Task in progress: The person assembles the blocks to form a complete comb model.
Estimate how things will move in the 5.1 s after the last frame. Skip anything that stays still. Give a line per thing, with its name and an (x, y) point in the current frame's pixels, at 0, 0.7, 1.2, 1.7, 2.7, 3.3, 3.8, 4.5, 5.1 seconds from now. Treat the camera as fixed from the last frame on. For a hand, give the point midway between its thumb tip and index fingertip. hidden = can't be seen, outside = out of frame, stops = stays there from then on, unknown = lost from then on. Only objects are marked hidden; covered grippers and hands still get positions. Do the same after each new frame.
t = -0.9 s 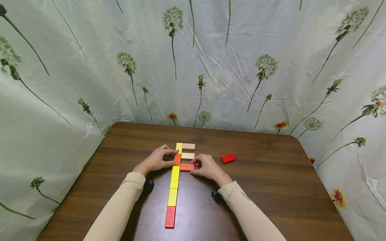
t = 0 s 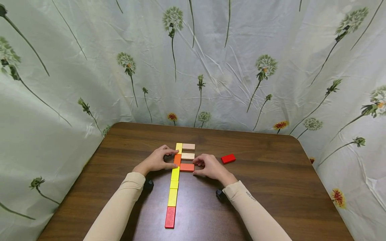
red rectangular block: (229, 159) (229, 159) (229, 159) (228, 159) (226, 160) (220, 164) (216, 169) (200, 175) (189, 178)
right hand: (191, 170) (213, 155) (229, 153) (233, 156) (230, 162) (224, 168) (220, 173) (205, 179) (194, 181)

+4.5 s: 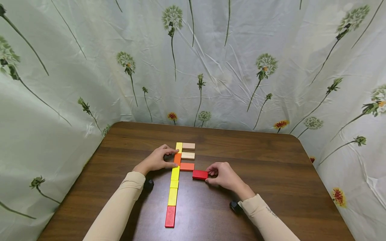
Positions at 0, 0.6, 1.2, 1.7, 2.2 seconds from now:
red rectangular block: (200, 175) (189, 178) (186, 177) stops
right hand: (205, 178) (194, 181) (190, 181) stops

